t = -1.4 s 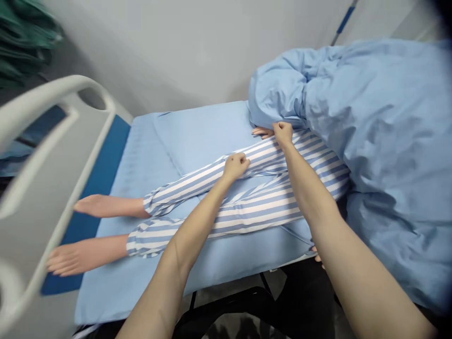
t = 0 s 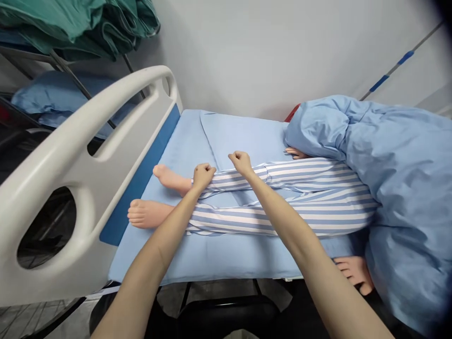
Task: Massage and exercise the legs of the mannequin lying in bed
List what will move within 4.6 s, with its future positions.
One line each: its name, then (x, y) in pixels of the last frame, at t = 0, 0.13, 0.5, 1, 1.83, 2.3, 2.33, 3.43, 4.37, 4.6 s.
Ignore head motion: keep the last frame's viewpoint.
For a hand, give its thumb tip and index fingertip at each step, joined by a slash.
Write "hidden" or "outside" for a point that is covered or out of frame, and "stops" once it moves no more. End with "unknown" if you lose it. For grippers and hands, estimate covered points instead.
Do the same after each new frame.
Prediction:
left hand: (213, 170)/(209, 174) (218, 162)/(214, 167) (228, 163)/(225, 169) (254, 161)/(252, 167) (283, 162)/(281, 165) (293, 152)/(288, 157) (294, 153)/(288, 158) (223, 158)/(222, 163) (216, 159)/(215, 164) (222, 163)/(221, 167)
right hand: (228, 158)/(234, 164) (232, 159)/(238, 166) (249, 157)/(254, 164) (270, 154)/(273, 161) (296, 147)/(299, 154) unknown

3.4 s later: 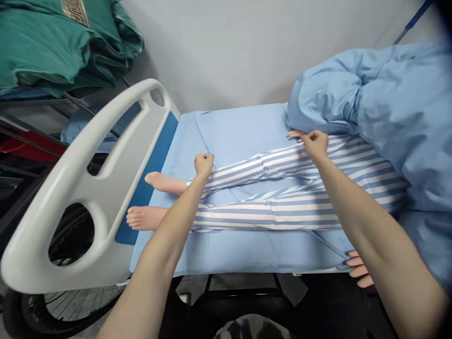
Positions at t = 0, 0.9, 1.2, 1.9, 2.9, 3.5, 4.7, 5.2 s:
left hand: (213, 156)/(211, 162) (204, 159)/(203, 163) (212, 161)/(211, 165) (256, 152)/(254, 156) (293, 143)/(287, 147) (296, 145)/(289, 149) (197, 200)/(192, 208) (214, 193)/(213, 204)
right hand: (303, 137)/(305, 140) (216, 153)/(221, 160) (231, 150)/(238, 156) (263, 137)/(268, 144) (321, 121)/(319, 126) (319, 127)/(316, 134) (205, 201)/(215, 207) (235, 189)/(245, 200)

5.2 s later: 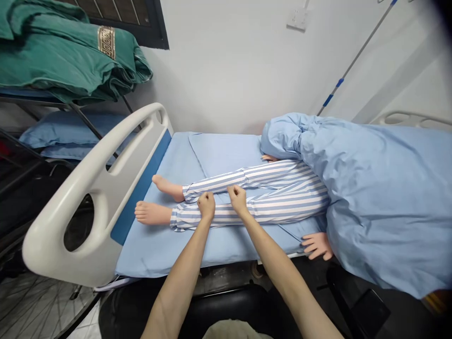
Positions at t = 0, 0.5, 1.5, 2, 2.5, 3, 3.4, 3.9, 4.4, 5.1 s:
left hand: (209, 194)/(208, 202) (233, 190)/(230, 198) (271, 194)/(269, 203) (275, 193)/(271, 198) (285, 198)/(283, 202) (287, 198)/(284, 201) (241, 194)/(238, 199) (203, 203)/(201, 207) (198, 205)/(197, 210) (203, 200)/(199, 207)
right hand: (228, 188)/(234, 197) (244, 191)/(248, 198) (275, 187)/(277, 195) (291, 187)/(294, 192) (292, 185)/(294, 191) (300, 185)/(301, 190) (299, 187)/(303, 192) (292, 190)/(296, 195) (211, 192)/(217, 199) (230, 188)/(236, 195)

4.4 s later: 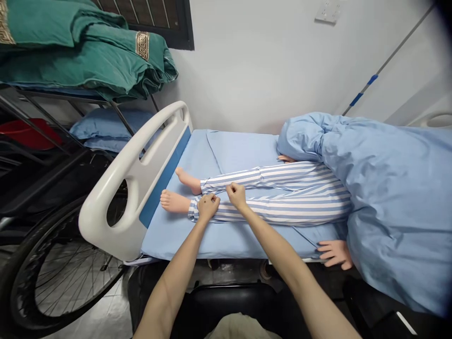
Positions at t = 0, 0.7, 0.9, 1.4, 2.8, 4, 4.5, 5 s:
left hand: (215, 198)/(215, 203) (220, 194)/(217, 200) (225, 191)/(222, 197) (245, 191)/(243, 195) (296, 195)/(295, 198) (306, 196)/(305, 198) (269, 186)/(267, 188) (220, 191)/(217, 195)
right hand: (229, 187)/(234, 194) (247, 184)/(254, 192) (251, 189)/(256, 197) (272, 181)/(275, 190) (318, 186)/(322, 194) (328, 190)/(330, 195) (326, 191)/(325, 195) (325, 191)/(326, 196)

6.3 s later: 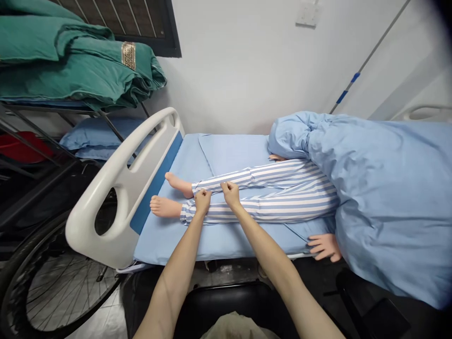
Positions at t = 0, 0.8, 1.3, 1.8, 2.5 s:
left hand: (208, 194)/(206, 198) (237, 197)/(233, 202) (268, 197)/(266, 202) (280, 195)/(276, 198) (288, 196)/(286, 199)
right hand: (222, 186)/(229, 193) (270, 193)/(276, 198) (276, 187)/(282, 192) (296, 190)/(300, 196) (312, 184)/(317, 188)

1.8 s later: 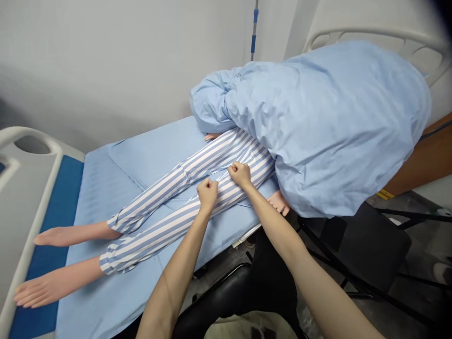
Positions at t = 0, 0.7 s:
left hand: (215, 184)/(209, 191) (226, 179)/(224, 185)
right hand: (232, 169)/(237, 173) (243, 155)/(248, 158)

